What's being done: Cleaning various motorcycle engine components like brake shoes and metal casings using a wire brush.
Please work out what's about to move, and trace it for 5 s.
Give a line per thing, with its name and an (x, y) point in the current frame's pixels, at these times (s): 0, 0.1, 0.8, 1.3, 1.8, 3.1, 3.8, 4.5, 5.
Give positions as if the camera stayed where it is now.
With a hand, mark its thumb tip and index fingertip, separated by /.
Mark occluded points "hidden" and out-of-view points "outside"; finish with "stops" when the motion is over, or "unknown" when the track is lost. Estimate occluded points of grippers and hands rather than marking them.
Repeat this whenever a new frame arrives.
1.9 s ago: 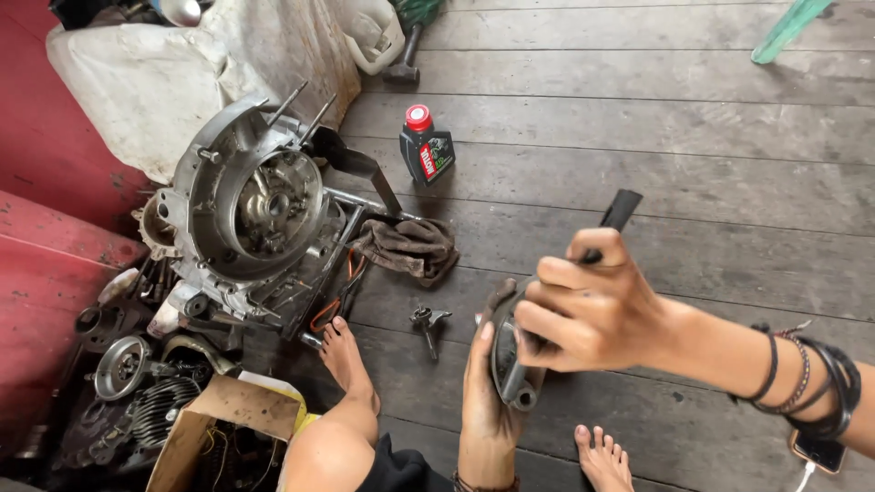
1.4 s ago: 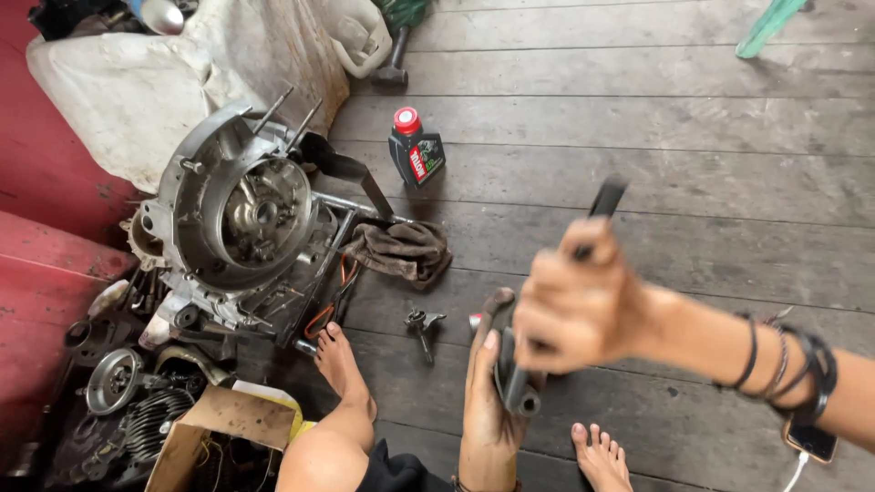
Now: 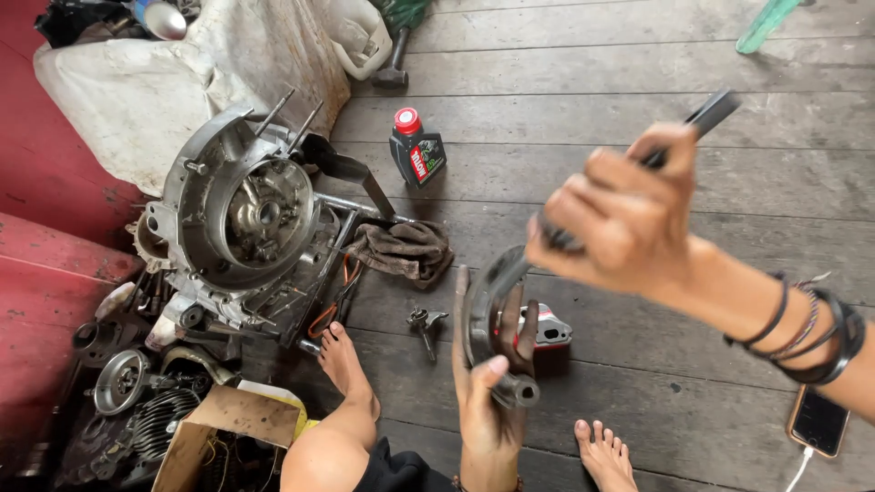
black wire brush: (615, 191) (587, 226) (610, 193) (604, 213) (613, 200) (592, 199) (598, 204) (604, 211) (618, 195)
curved metal brake shoe: (480, 328) (480, 332) (480, 336) (482, 340) (485, 349) (489, 353) (490, 350) (491, 346) (496, 358)
left hand: (510, 366)/(466, 273) (510, 368)/(472, 278) (525, 373)/(461, 298) (516, 359)/(456, 282) (513, 354)/(462, 285) (520, 359)/(460, 295) (523, 358)/(460, 297) (526, 353)/(466, 298) (475, 324)/(472, 282)
right hand: (525, 191)/(561, 216) (497, 241)/(532, 250) (521, 197)/(562, 212) (507, 222)/(545, 236) (514, 202)/(557, 218) (507, 212)/(549, 226) (505, 224)/(543, 235) (517, 228)/(550, 238) (557, 238)/(606, 213)

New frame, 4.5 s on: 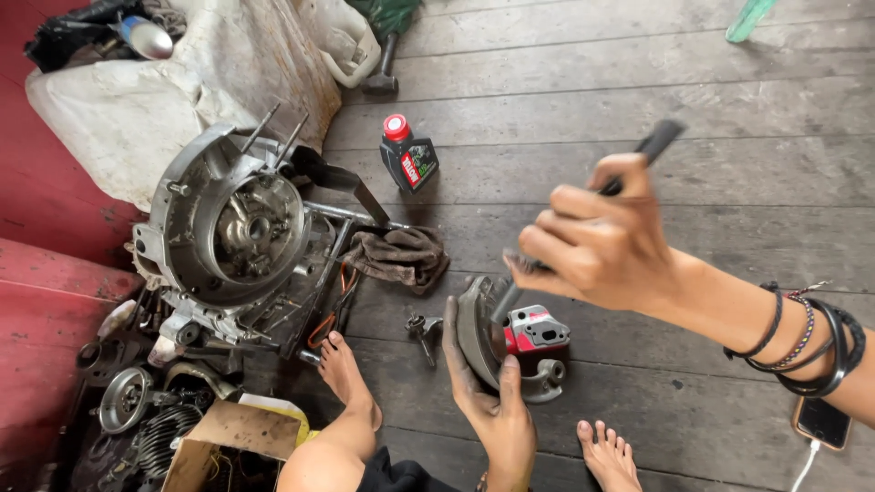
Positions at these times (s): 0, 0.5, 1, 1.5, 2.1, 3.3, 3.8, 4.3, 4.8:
black wire brush: (585, 216) (600, 199) (617, 173) (545, 312) (575, 335) (597, 292) (588, 308) (556, 332) (580, 345)
curved metal brake shoe: (480, 355) (484, 368) (490, 377) (475, 378) (476, 389) (465, 317) (462, 384) (435, 394) (439, 371)
left hand: (515, 361)/(453, 307) (464, 333)/(461, 290) (469, 331)/(483, 293) (469, 330)/(472, 281) (459, 323)/(476, 295) (451, 306)/(470, 281) (454, 365)/(448, 360) (428, 370)/(421, 367) (441, 363)/(429, 350)
right hand: (498, 237)/(533, 245) (540, 244)/(589, 217) (540, 213)/(589, 184) (547, 330)/(536, 302) (571, 345)/(532, 328) (595, 306)/(572, 292) (583, 319)/(580, 293) (557, 329)/(555, 315) (580, 344)/(575, 337)

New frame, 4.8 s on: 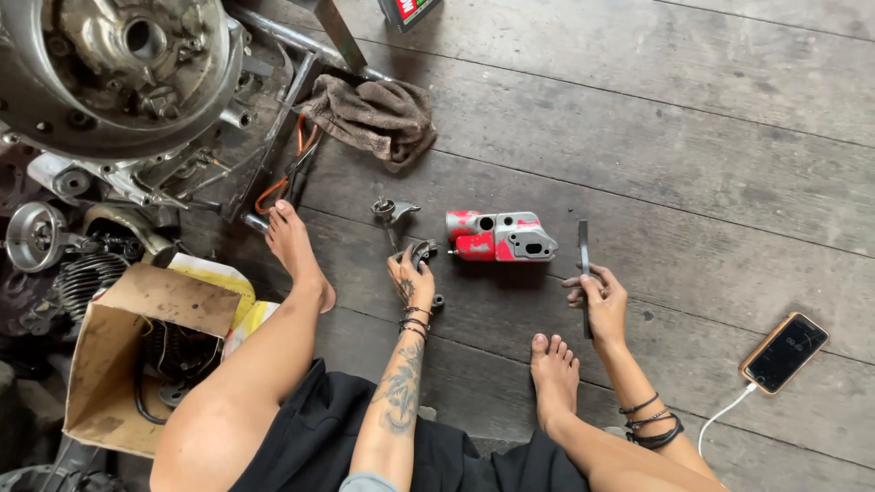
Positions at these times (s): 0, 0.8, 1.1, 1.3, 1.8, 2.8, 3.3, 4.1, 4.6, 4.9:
black wire brush: (585, 276) (549, 271) (532, 291) (535, 268) (532, 276) (556, 277) (570, 268) (561, 274) (561, 295) (650, 255)
red and silver metal casing: (500, 236) (500, 236) (500, 236) (500, 236) (500, 236) (500, 236) (500, 236) (500, 236) (508, 240) (527, 237)
left hand: (424, 262)/(413, 246) (519, 269)/(507, 220) (516, 273)/(506, 219) (512, 271)/(505, 222) (510, 269)/(505, 221) (483, 263)/(510, 222) (487, 266)/(511, 222) (491, 265)/(513, 218) (514, 277)/(525, 207) (538, 255)/(518, 192)
right hand: (585, 276)/(582, 265) (542, 263)/(548, 273) (529, 287)/(527, 298) (531, 256)/(529, 275) (529, 270)/(528, 283) (547, 276)/(551, 275) (557, 263)/(566, 264) (545, 269)/(552, 268) (560, 293)/(562, 303) (652, 263)/(643, 243)

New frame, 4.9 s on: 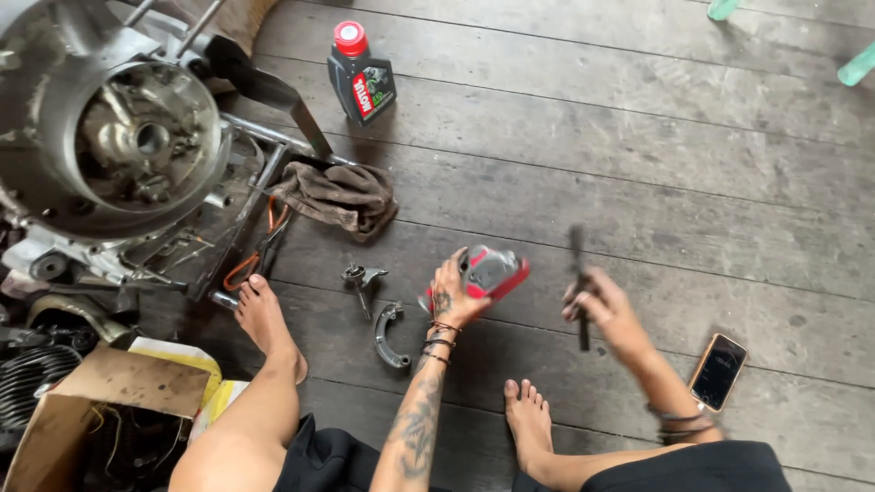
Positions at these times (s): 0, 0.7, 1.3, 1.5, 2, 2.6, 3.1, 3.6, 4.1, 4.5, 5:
black wire brush: (580, 287) (568, 373) (560, 347) (642, 230) (566, 207) (575, 203) (569, 199) (505, 222) (584, 272) (455, 338) (493, 330)
red and silver metal casing: (481, 277) (368, 332) (349, 343) (366, 336) (501, 268) (536, 270) (518, 263) (425, 311) (418, 358) (397, 342) (421, 340)
left hand: (489, 302)/(465, 248) (342, 376)/(385, 305) (322, 378)/(357, 302) (315, 334)/(377, 263) (424, 221)/(424, 217) (222, 401)/(208, 370) (114, 378)/(72, 359) (329, 313)/(382, 265) (326, 319)/(383, 271) (323, 322)/(369, 277) (343, 326)/(384, 285)
right hand: (582, 293)/(572, 277) (581, 380)/(577, 381) (571, 367)/(584, 362) (664, 284)/(641, 279) (537, 261)/(526, 218) (553, 272)/(523, 227) (552, 271)/(518, 230) (498, 310)/(464, 244) (636, 277)/(621, 268) (524, 412)/(454, 319) (544, 373)/(487, 318)

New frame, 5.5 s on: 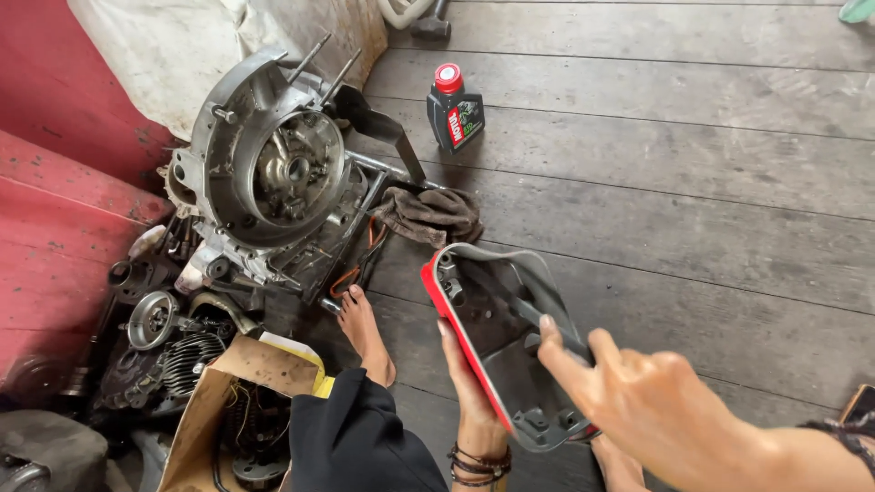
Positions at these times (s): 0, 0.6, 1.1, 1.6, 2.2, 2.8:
black wire brush: (554, 332) (558, 349) (556, 309) (566, 309) (654, 347) (595, 308)
red and silver metal casing: (509, 346) (490, 352) (499, 347) (521, 349) (508, 354) (500, 342)
left hand: (442, 328)/(483, 300) (420, 319)/(461, 290) (427, 328)/(465, 298) (454, 329)/(495, 310) (447, 337)/(479, 318) (491, 348)/(465, 302)
right hand: (617, 369)/(557, 317) (617, 397)/(550, 330) (616, 333)/(543, 295) (643, 354)/(575, 303) (735, 358)/(677, 322) (665, 341)/(594, 296)

